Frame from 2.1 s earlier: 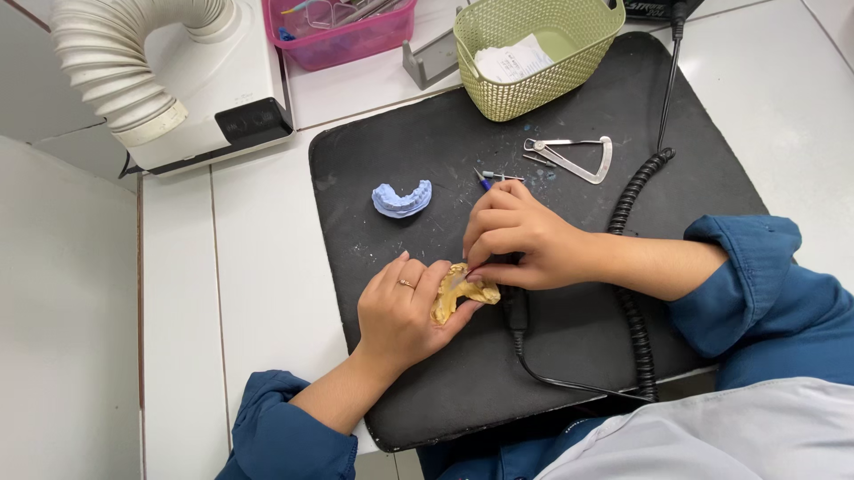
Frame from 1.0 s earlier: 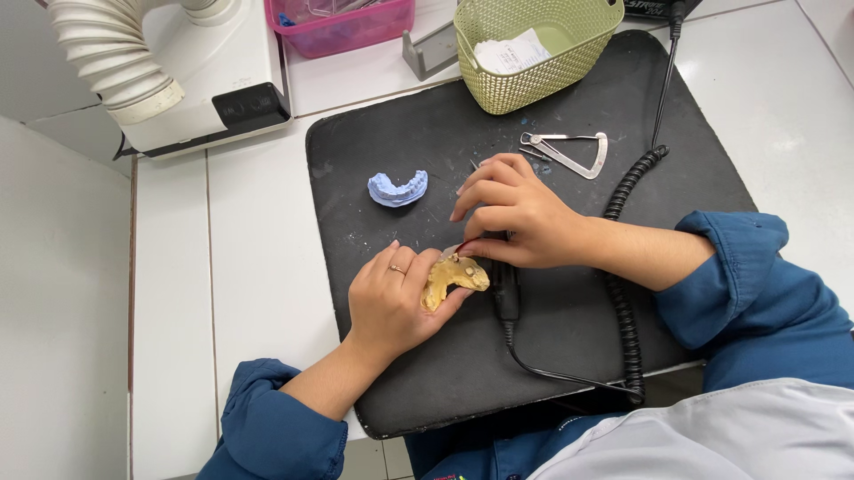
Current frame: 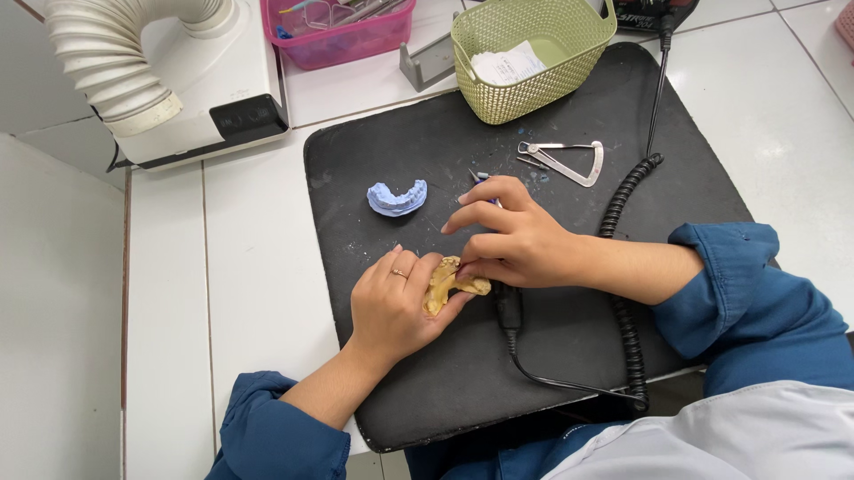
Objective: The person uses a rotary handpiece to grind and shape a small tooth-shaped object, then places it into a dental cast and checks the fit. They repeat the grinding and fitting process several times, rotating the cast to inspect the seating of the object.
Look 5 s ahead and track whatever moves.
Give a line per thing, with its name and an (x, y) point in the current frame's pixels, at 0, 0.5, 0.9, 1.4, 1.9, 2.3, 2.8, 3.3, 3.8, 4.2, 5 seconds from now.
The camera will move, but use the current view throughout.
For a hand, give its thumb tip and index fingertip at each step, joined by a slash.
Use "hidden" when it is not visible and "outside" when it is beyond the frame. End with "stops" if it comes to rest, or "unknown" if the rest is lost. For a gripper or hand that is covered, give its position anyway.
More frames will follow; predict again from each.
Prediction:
yellow dental cast: (451, 283) (451, 288) (456, 292) (456, 293) (458, 286) (456, 281) (439, 266) (421, 266) stops
blue articulating paper strip with white tab: (458, 271) (453, 273) (461, 275) (464, 267) (473, 255) (474, 239) (488, 181) (494, 190) (503, 194) stops
left hand: (473, 294)/(438, 259) (468, 293)/(436, 261) (469, 296)/(437, 261) (467, 303)/(436, 267) (470, 306)/(440, 270) (469, 301)/(436, 264) (456, 284)/(423, 250) (407, 272)/(400, 216) (425, 284)/(421, 262) (393, 253)/(366, 202) (414, 264)/(393, 235)
right hand: (465, 275)/(473, 257) (462, 272)/(471, 257) (463, 273)/(473, 261) (464, 276)/(479, 258) (472, 273)/(491, 253) (472, 250)/(482, 230) (484, 214)/(503, 209) (479, 231)/(476, 234) (449, 284)/(435, 248) (466, 287)/(441, 212) (461, 285)/(464, 245)

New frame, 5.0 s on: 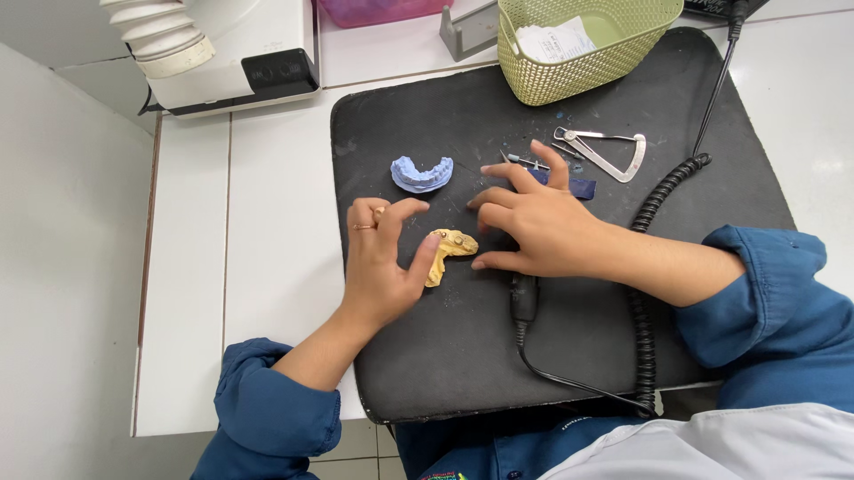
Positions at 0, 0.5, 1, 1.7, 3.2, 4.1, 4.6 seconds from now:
small tooth-shaped dental bridge: hidden hidden hidden (448, 287) (476, 234) (462, 247) (462, 246)
left hand: (434, 242)/(416, 210) (437, 299)/(427, 216) (471, 316)/(443, 229) (389, 255)/(365, 197) (440, 251)/(446, 244) (445, 248)/(442, 244) (449, 251)/(444, 246)
right hand: (479, 269)/(487, 229) (458, 276)/(460, 244) (462, 264)/(451, 236) (460, 293)/(425, 239) (487, 231)/(478, 220) (470, 229)/(460, 222) (467, 234)/(461, 226)

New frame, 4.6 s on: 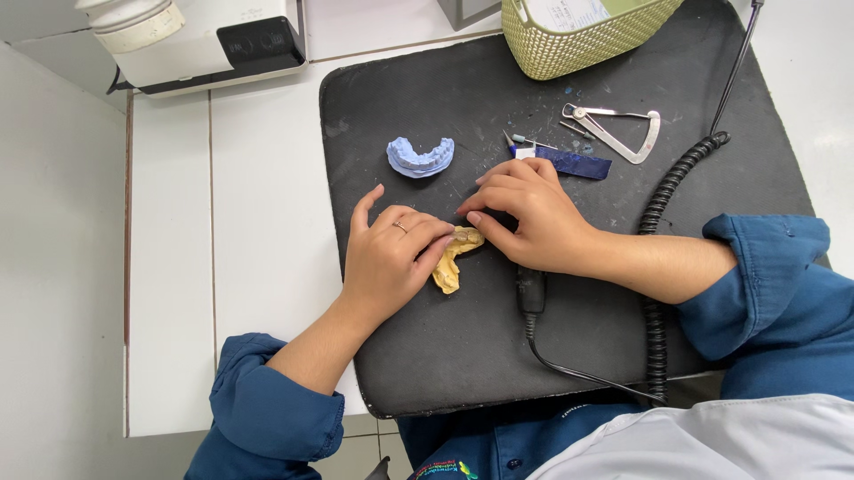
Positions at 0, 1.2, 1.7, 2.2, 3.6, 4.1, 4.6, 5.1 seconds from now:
yellow dental cast: (452, 252) (463, 244) (470, 262) (473, 273) hidden hidden hidden (430, 246)
left hand: (452, 239)/(447, 235) (461, 267)/(452, 228) (478, 288)/(480, 268) (481, 299)/(481, 275) unknown
right hand: (472, 222)/(465, 213) (474, 255)/(474, 229) (482, 275)/(488, 278) (488, 283)/(494, 283) unknown

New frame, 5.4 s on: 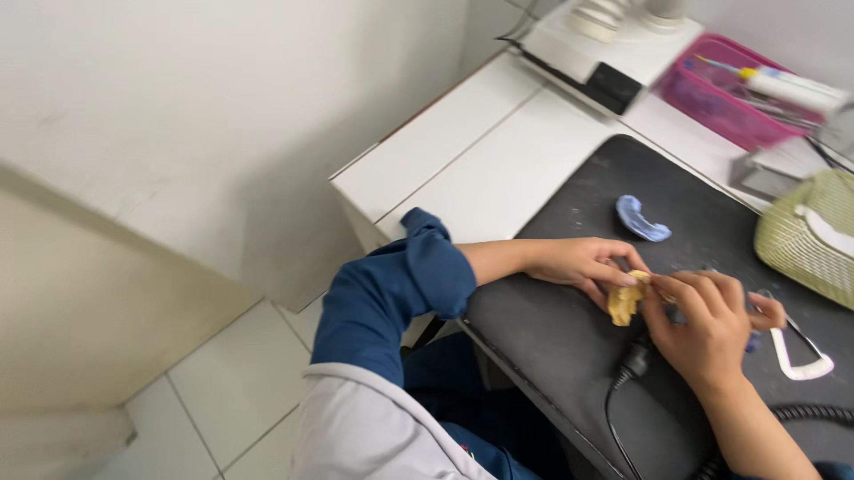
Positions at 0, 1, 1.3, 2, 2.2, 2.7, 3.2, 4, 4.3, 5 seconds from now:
yellow dental cast: (626, 297) (652, 310) (659, 313) outside outside outside outside outside outside outside

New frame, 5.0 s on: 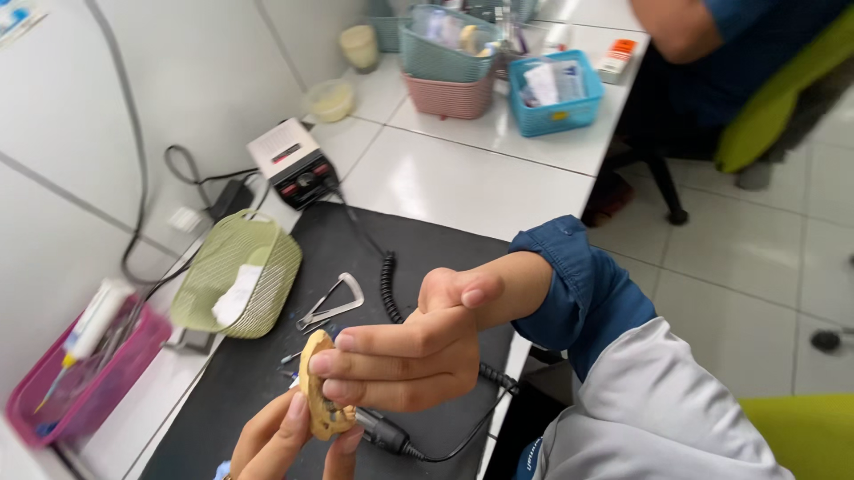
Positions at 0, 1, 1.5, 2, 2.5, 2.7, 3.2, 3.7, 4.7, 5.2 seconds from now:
yellow dental cast: (322, 387) (505, 367) (312, 390) (268, 399) (286, 395) (264, 415) (265, 439) (271, 403) (257, 399) (277, 410)
small tooth-shaped dental bridge: hidden hidden (319, 404) hidden hidden hidden hidden (264, 414) (264, 418) (254, 397)
left hand: (343, 424)/(296, 394) (489, 381)/(477, 332) (333, 432)/(292, 394) (293, 438)/(216, 437) (300, 422)/(273, 415) (296, 422)/(267, 420) (312, 434)/(271, 453) (262, 446)/(235, 406) (300, 426)/(233, 411) (272, 424)/(255, 386)
right hand: (403, 403)/(343, 331) (517, 339)/(506, 335) (414, 471)/(332, 317) (384, 426)/(298, 337) (386, 393)/(318, 355) (382, 405)/(311, 346) (363, 430)/(294, 396) (354, 362)/(360, 342) (313, 401)/(270, 378) (251, 392)/(238, 387)

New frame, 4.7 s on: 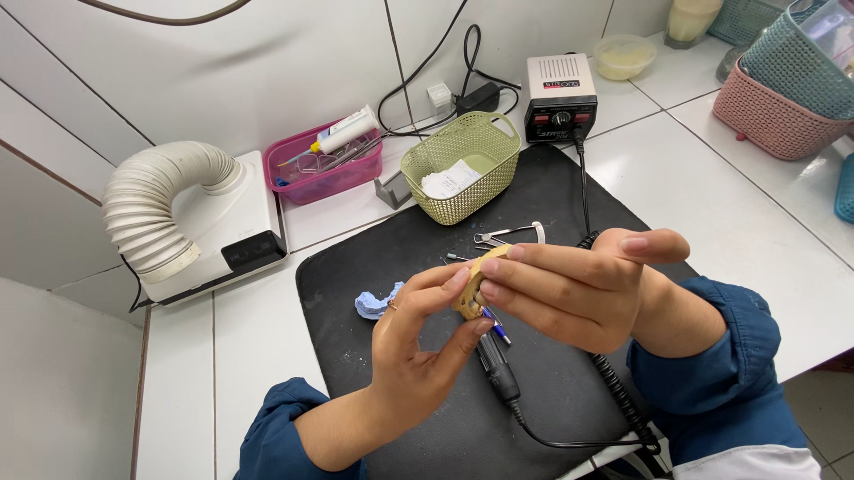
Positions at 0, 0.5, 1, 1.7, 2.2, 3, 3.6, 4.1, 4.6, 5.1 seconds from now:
yellow dental cast: (478, 281) (480, 299) (478, 298) (476, 290) (479, 298) (483, 285) (501, 310) (499, 306) (487, 269) (488, 279)
small tooth-shaped dental bridge: (475, 299) (469, 278) (472, 276) (475, 282) (478, 279) (483, 287) (486, 311) (490, 320) (536, 285) (527, 284)
left hand: (488, 323)/(462, 278) (462, 306)/(459, 269) (470, 304)/(459, 270) (479, 318)/(459, 271) (467, 311)/(463, 267) (486, 330)/(463, 278) (489, 337)/(468, 280) (490, 323)/(467, 270) (475, 310)/(463, 256) (481, 323)/(463, 264)
right hand: (526, 314)/(495, 273) (484, 274)/(475, 263) (477, 271)/(480, 259) (493, 295)/(481, 266) (494, 272)/(493, 265) (499, 295)/(489, 273) (543, 290)/(519, 287) (544, 289)/(521, 288) (533, 266)/(534, 265) (522, 298)/(524, 269)

